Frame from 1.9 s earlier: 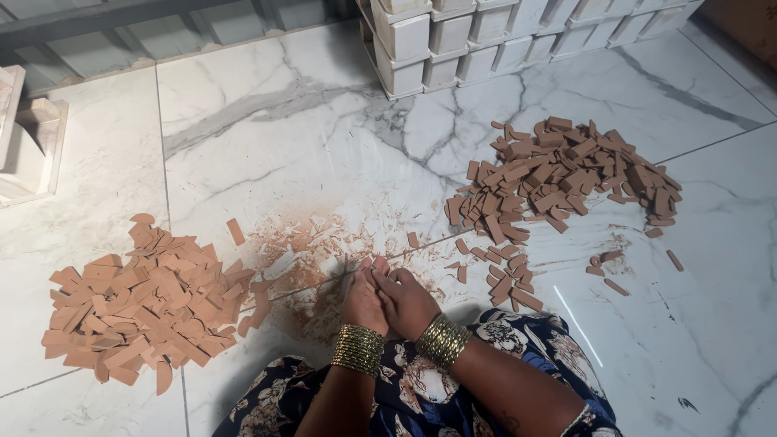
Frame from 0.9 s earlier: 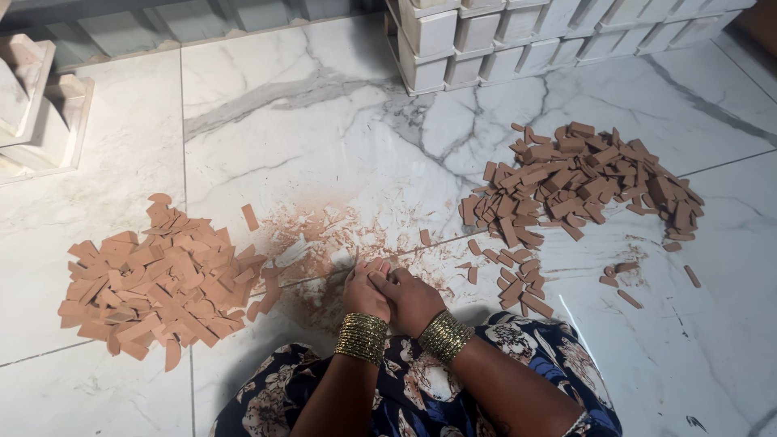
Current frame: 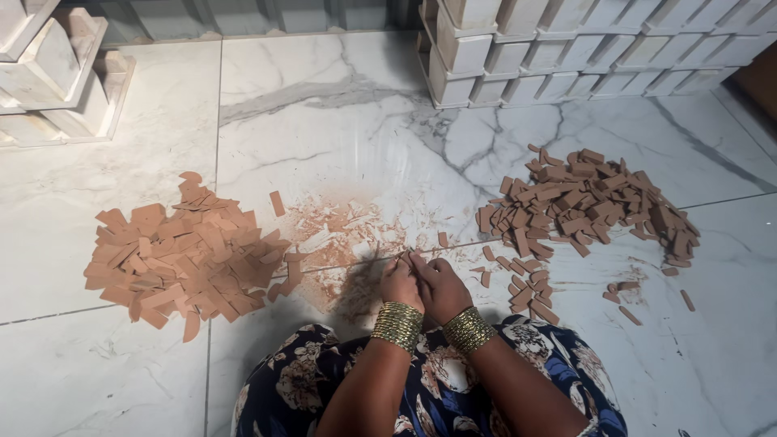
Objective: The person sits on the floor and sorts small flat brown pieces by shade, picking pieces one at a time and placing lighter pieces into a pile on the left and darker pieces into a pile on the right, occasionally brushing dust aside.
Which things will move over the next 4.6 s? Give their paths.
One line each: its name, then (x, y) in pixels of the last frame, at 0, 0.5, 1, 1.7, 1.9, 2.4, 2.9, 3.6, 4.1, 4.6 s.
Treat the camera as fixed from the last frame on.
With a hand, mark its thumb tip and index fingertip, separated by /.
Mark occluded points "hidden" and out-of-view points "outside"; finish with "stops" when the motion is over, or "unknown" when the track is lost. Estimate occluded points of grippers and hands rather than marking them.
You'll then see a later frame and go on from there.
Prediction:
small metal scraper blade: hidden hidden hidden (509, 251) hidden hidden hidden hidden (400, 273) (403, 271)
small stack of brown clay pieces: hidden hidden hidden hidden hidden hidden hidden (498, 254) (411, 282) (389, 277)
left hand: (402, 255)/(406, 249) (395, 252)/(398, 246) (297, 246)/(300, 246) (408, 267)/(405, 260) (436, 287)/(433, 279) (427, 289)/(425, 283) (428, 290)/(427, 285) (415, 278)/(416, 273) (369, 275)/(407, 262) (378, 279)/(390, 259)
right hand: (423, 280)/(415, 255) (426, 276)/(423, 251) (325, 240)/(313, 240) (498, 263)/(509, 238) (505, 258)/(518, 250) (473, 273)/(482, 251) (480, 323)/(499, 301) (472, 261)/(496, 243) (414, 321)/(400, 290) (405, 314)/(398, 282)

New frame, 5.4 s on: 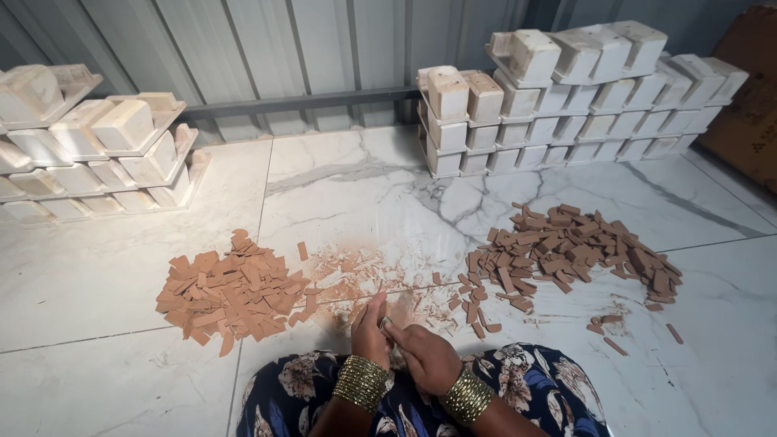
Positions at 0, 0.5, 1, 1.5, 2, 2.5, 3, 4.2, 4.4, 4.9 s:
small stack of brown clay pieces: (382, 313) (392, 306) (397, 318) (384, 312) (388, 315) (391, 314) (400, 313) (390, 311) (380, 307) (391, 317)
left hand: (373, 302)/(385, 296) (372, 292)/(399, 296) (371, 296)/(399, 298) (348, 305)/(394, 299) (351, 309)/(392, 304) (354, 308)/(396, 301) (385, 298)/(406, 308) (366, 295)/(399, 301) (351, 289)/(389, 293) (362, 297)/(399, 305)
right hand: (405, 348)/(386, 321) (413, 331)/(394, 305) (415, 326)/(400, 298) (403, 333)/(385, 311) (409, 333)/(397, 305) (409, 336)/(397, 320) (419, 332)/(400, 306) (405, 330)/(396, 305) (401, 344)/(384, 318) (405, 326)/(395, 302)

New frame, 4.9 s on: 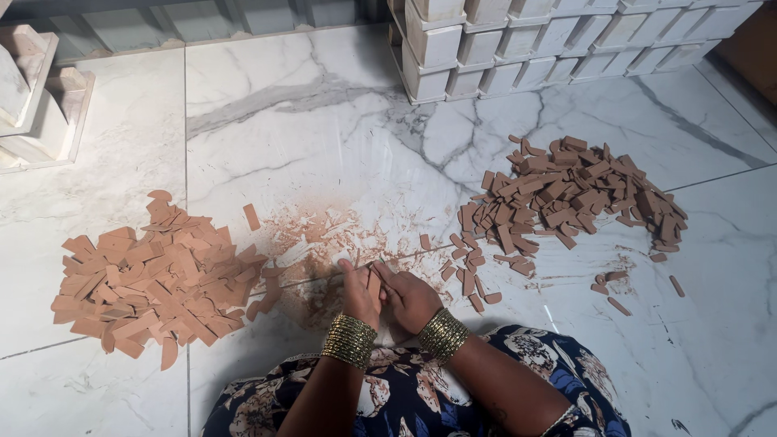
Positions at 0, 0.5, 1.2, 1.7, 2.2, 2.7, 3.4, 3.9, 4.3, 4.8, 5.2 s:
small metal scraper blade: (390, 266) (382, 280) (384, 272) (383, 286) (386, 265) (385, 277) (387, 277) (384, 276) (386, 273) (387, 282) (385, 280)
left hand: (334, 261)/(377, 262) (346, 262)/(382, 269) (358, 270)/(374, 276) (331, 269)/(369, 267) (355, 268)/(363, 261) (352, 272)/(362, 269) (359, 274)/(366, 268) (359, 271)/(367, 271) (360, 274)/(364, 270) (348, 265)/(367, 259) (341, 266)/(356, 263)
right hand: (389, 296)/(375, 269) (388, 304)/(369, 282) (389, 302)/(374, 277) (375, 309)/(358, 280) (386, 298)/(372, 272) (380, 302)/(365, 277) (383, 302)/(370, 275) (384, 304)/(367, 280) (388, 305)/(370, 282) (380, 311)/(370, 282) (380, 312)/(368, 286)

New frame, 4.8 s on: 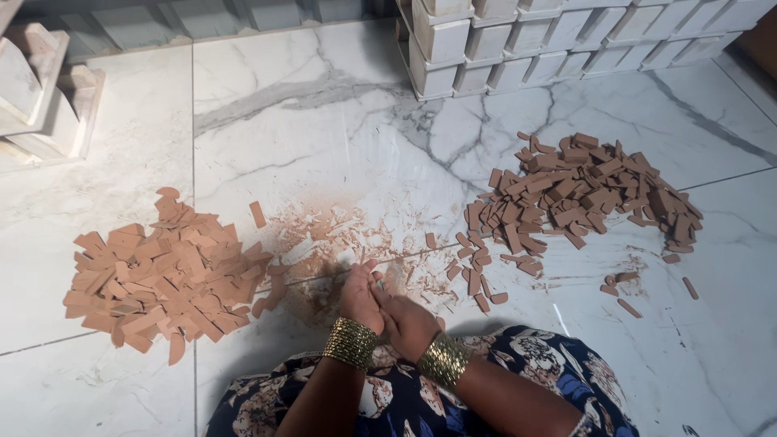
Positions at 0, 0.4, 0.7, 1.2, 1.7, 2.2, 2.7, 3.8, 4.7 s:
small stack of brown clay pieces: (371, 278) (367, 273) (364, 274) (361, 283) (363, 274) (361, 268) (363, 276) (371, 279) (391, 297)
left hand: (353, 262)/(372, 257) (347, 263)/(361, 260) (350, 262)/(357, 262) (351, 270)/(349, 255) (354, 266)/(353, 257) (349, 258)/(359, 254) (352, 264)/(368, 259) (344, 264)/(381, 256) (387, 282)/(395, 268)
right hand: (385, 309)/(375, 280) (384, 310)/(373, 284) (388, 313)/(368, 286) (383, 317)/(364, 292) (385, 304)/(373, 280) (393, 299)/(381, 272) (386, 304)/(367, 287) (388, 293)/(379, 270) (407, 316)/(397, 291)

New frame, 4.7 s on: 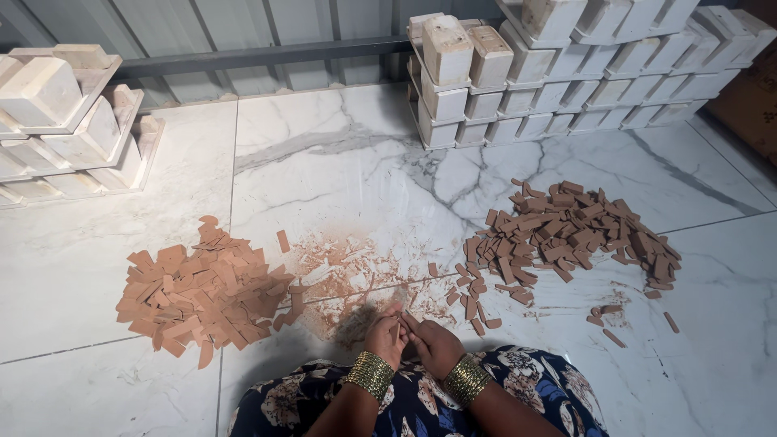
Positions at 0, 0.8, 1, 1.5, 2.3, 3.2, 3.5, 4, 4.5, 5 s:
small stack of brown clay pieces: (396, 323) (393, 332) (391, 332) (392, 323) (392, 318) (391, 330) (387, 320) (390, 329) (412, 324) (381, 300)
left hand: (393, 308)/(401, 296) (374, 304)/(401, 310) (363, 305)/(395, 309) (361, 304)/(386, 303) (377, 303)/(363, 288) (348, 304)/(375, 295) (343, 305)/(370, 297) (377, 302)/(390, 296) (384, 294)/(413, 287) (357, 273)/(386, 266)
right hand: (411, 339)/(401, 315) (409, 336)/(404, 308) (407, 343)/(402, 316) (400, 352)/(388, 330) (403, 345)/(392, 320) (401, 327)/(400, 322) (397, 349)/(384, 327) (403, 335)/(395, 314) (416, 321)/(411, 295) (387, 317)/(378, 289)

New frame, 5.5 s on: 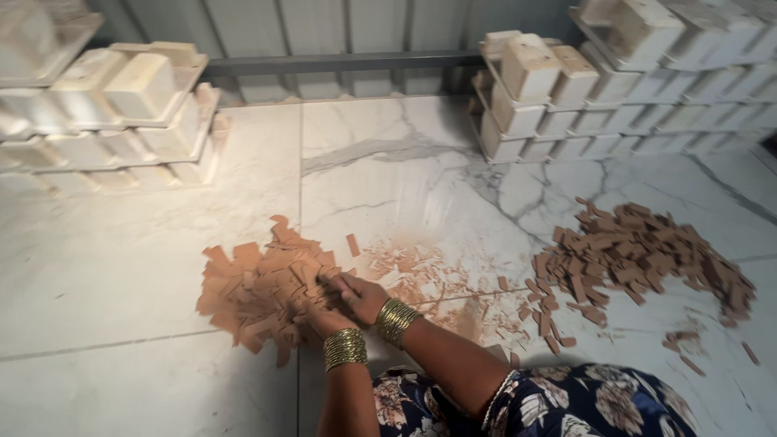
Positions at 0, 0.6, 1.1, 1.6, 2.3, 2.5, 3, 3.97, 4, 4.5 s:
small metal scraper blade: (475, 321) (483, 333) (507, 317) (462, 310) (455, 347) (460, 326) (454, 336) (460, 325) (457, 324) (455, 316)
flat brown clay piece: hidden hidden hidden (468, 336) (455, 360) (453, 348) (448, 348) (435, 343) stops
left hand: (299, 291)/(310, 281) (375, 295)/(365, 287) (438, 326)/(445, 324) (441, 321)/(445, 318) (421, 313)/(454, 306) (420, 313)/(457, 304) (419, 314)/(456, 306) (401, 319)/(434, 308) (400, 320)/(432, 309) (404, 315)/(442, 306)
right hand: (335, 291)/(327, 272) (508, 352)/(512, 347) (512, 328)/(517, 312) (460, 329)/(465, 328) (464, 369)/(454, 337) (467, 357)/(455, 327) (463, 362)/(454, 331) (449, 364)/(436, 336) (450, 360)/(436, 333) (455, 353)/(444, 324)

